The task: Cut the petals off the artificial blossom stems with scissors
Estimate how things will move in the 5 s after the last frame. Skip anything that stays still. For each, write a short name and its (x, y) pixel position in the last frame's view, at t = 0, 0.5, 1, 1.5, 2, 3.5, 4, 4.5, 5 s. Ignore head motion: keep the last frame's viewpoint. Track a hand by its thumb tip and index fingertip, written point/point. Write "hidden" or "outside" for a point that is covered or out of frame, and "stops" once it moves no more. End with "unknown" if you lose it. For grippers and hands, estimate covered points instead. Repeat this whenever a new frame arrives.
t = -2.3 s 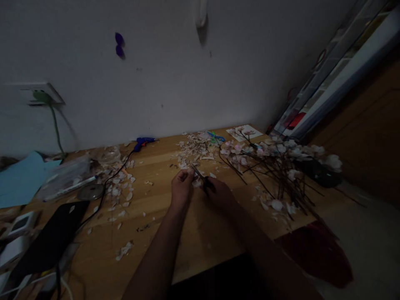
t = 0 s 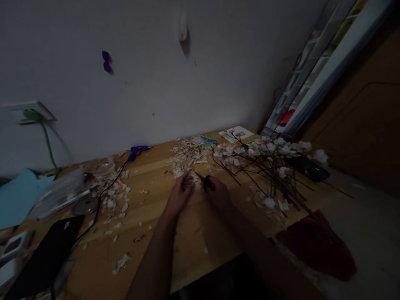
black-handled scissors: (204, 180) (205, 178) (197, 185) stops
pale pink blossom piece: (193, 181) (187, 178) (183, 179) stops
left hand: (194, 185)/(191, 174) (191, 181)/(185, 179) (187, 179)/(185, 180) (189, 179)/(186, 179) (187, 179)/(185, 178) (188, 179)/(184, 177) (186, 177)/(186, 177) (186, 177)/(187, 177) (186, 177)/(185, 175)
right hand: (205, 186)/(203, 182) (202, 185)/(202, 183) (196, 192)/(199, 191) stops

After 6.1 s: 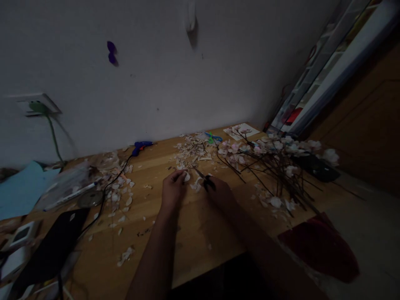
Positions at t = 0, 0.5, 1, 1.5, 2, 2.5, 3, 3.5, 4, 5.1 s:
pale pink blossom piece: hidden hidden hidden hidden hidden (203, 182) (200, 184) (201, 184) (200, 183) (186, 171)
left hand: (188, 173)/(187, 171) (191, 175)/(187, 173) (191, 174)/(188, 173) (191, 175)/(188, 174) (190, 174)/(187, 172) (207, 187)/(205, 178) (203, 181)/(200, 182) (201, 181)/(199, 182) (201, 180)/(198, 178) (190, 174)/(184, 169)
right hand: (206, 185)/(205, 185) (201, 189)/(204, 186) (203, 188)/(203, 187) (205, 187)/(203, 186) (205, 184)/(206, 181) (207, 182)/(205, 178) (204, 186)/(203, 183) (204, 185)/(203, 180) (204, 185)/(203, 182) (199, 191)/(201, 188)

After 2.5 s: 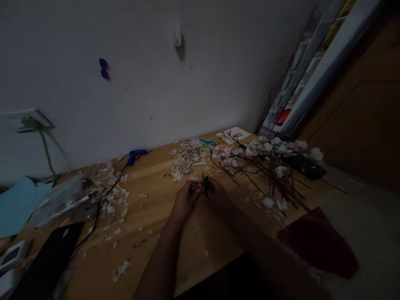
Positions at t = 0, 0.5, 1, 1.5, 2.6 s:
black-handled scissors: (205, 182) (200, 185) (205, 183) (207, 182) (195, 189)
pale pink blossom piece: (198, 187) (195, 190) (196, 190) (194, 189) (180, 178)
left hand: (201, 192)/(200, 184) (197, 187)/(195, 187) (196, 187)/(194, 188) (195, 186)/(193, 184) (184, 180)/(178, 176)
right hand: (202, 188)/(200, 184) (199, 192)/(198, 188) (198, 190)/(198, 186) (199, 191)/(198, 188) (194, 197)/(196, 194)

